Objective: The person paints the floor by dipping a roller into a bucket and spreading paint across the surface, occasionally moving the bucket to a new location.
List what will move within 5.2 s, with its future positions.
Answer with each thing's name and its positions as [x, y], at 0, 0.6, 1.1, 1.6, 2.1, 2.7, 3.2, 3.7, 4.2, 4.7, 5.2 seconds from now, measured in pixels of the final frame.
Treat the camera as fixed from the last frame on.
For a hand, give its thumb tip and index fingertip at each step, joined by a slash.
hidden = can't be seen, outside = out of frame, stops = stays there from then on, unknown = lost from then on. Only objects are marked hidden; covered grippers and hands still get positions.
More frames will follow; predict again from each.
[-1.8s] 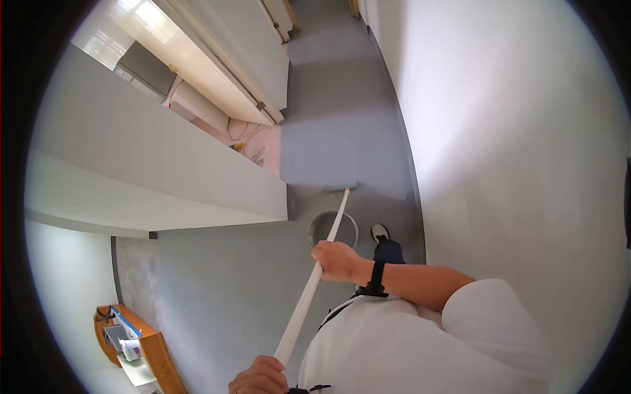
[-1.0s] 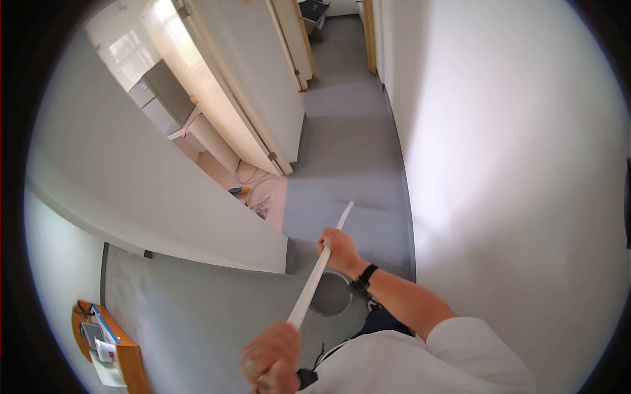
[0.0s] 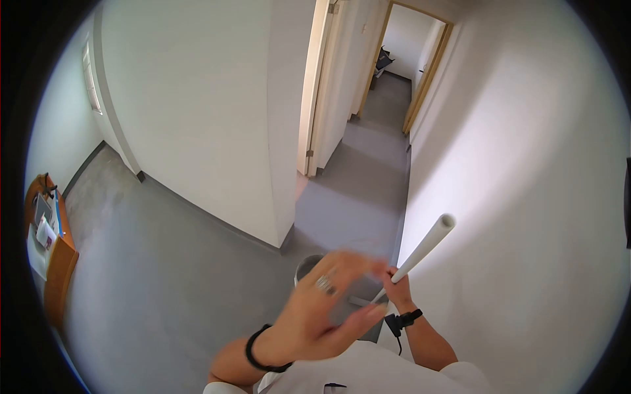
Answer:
paint roller on long white pole: [394, 279] [416, 298] [409, 296] [402, 291] [410, 281] [420, 292] [369, 323] [379, 322] [394, 311] [409, 310] [385, 330]
white bucket of gray paint: [314, 271] [314, 271] [314, 271] [314, 271] [314, 271] [314, 271] [314, 271] [316, 293] [317, 282] [300, 300] [251, 326]
right hand: [382, 274]/[383, 279] [406, 291]/[405, 296] [400, 289]/[398, 292] [394, 282]/[393, 286] [405, 271]/[402, 275] [420, 286]/[421, 283] [408, 332]/[401, 332] [416, 305]/[410, 305] [429, 308]/[430, 309] [437, 302]/[433, 305] [413, 329]/[415, 325]

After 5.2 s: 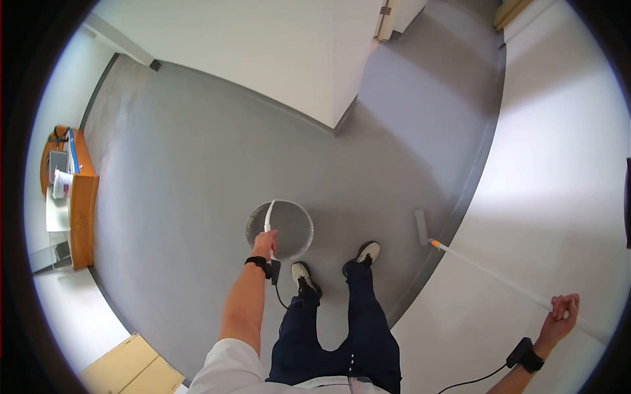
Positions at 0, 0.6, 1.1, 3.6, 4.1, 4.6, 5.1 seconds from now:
paint roller on long white pole: [518, 288] [455, 305] [427, 345] hidden hidden hidden outside
white bucket of gray paint: [280, 230] [242, 248] [266, 246] stops
left hand: [275, 231]/[275, 239] [213, 259]/[214, 258] [155, 324]/[153, 310] unknown
right hand: [561, 304]/[566, 300] [529, 308]/[524, 306] [406, 329]/[404, 334] outside unknown

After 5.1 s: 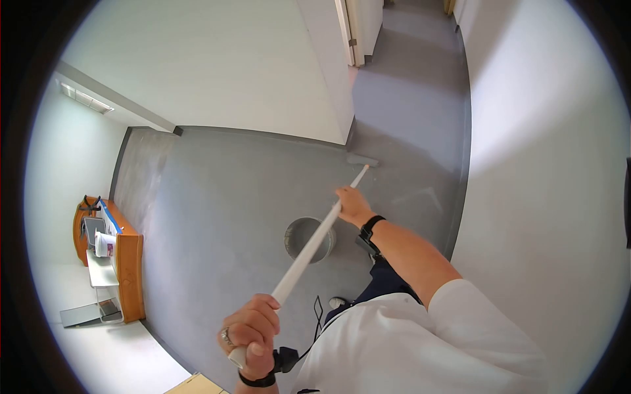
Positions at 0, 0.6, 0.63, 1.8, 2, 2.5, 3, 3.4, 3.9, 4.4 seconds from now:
paint roller on long white pole: [333, 214] [341, 185] [341, 184] [327, 186] [330, 179] [324, 195] [321, 198] [321, 199] [324, 192] [310, 222]
left hand: [255, 352]/[254, 347] [306, 242]/[309, 253] [307, 237]/[310, 248] [287, 236]/[293, 244] [296, 217]/[304, 225] [279, 248]/[285, 259] [274, 249]/[282, 259] [276, 247]/[283, 259] [282, 233]/[291, 240] [228, 305]/[238, 321]
right hand: [333, 205]/[334, 197] [347, 174]/[342, 178] [347, 172]/[342, 176] [331, 178]/[327, 182] [336, 170]/[333, 173] [325, 188]/[324, 191] [326, 187]/[325, 191] [328, 187]/[326, 192] [330, 179]/[328, 184] [311, 218]/[310, 223]

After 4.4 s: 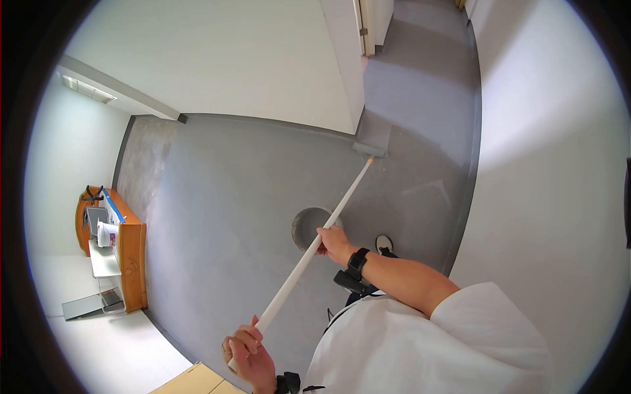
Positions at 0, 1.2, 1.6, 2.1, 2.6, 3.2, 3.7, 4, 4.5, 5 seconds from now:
paint roller on long white pole: [319, 239] [331, 212] [352, 193] [351, 213] [389, 189] [412, 229] [428, 208] [445, 175] [440, 154] [442, 170]
left hand: [234, 338]/[246, 352] [251, 293]/[261, 304] [317, 239]/[325, 250] [224, 331]/[236, 349] [369, 265]/[366, 274] outside/[377, 392] [437, 297]/[428, 303] [452, 251]/[446, 276] [420, 249]/[418, 279] [413, 313]/[403, 336]
right hand: [319, 228]/[318, 232] [334, 199]/[331, 200] [352, 177]/[351, 180] [349, 200]/[347, 201] [382, 175]/[381, 176] [391, 206]/[390, 205] [403, 189]/[401, 189] [412, 168]/[412, 170] [412, 158]/[409, 160] [416, 168]/[413, 171]

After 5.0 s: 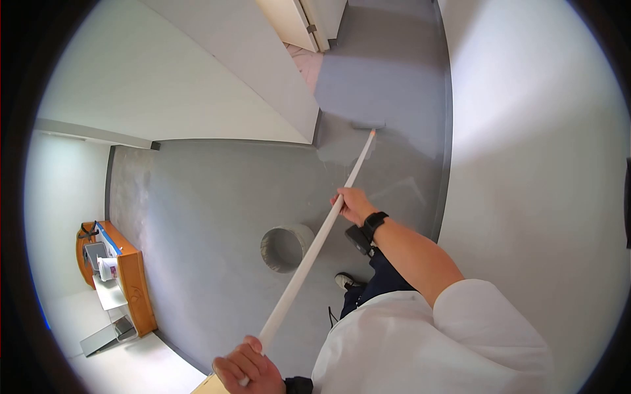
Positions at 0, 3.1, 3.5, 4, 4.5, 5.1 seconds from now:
paint roller on long white pole: [337, 207] hidden hidden hidden [286, 124] [285, 150]

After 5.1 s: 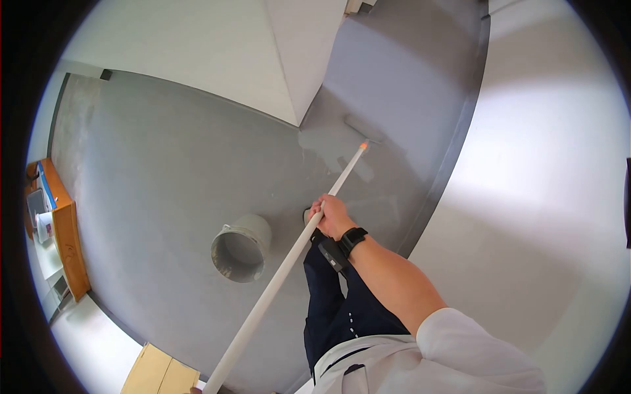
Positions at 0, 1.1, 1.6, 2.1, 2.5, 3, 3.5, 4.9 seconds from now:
paint roller on long white pole: [315, 220] hidden hidden [344, 282] [361, 293] outside outside [448, 337]

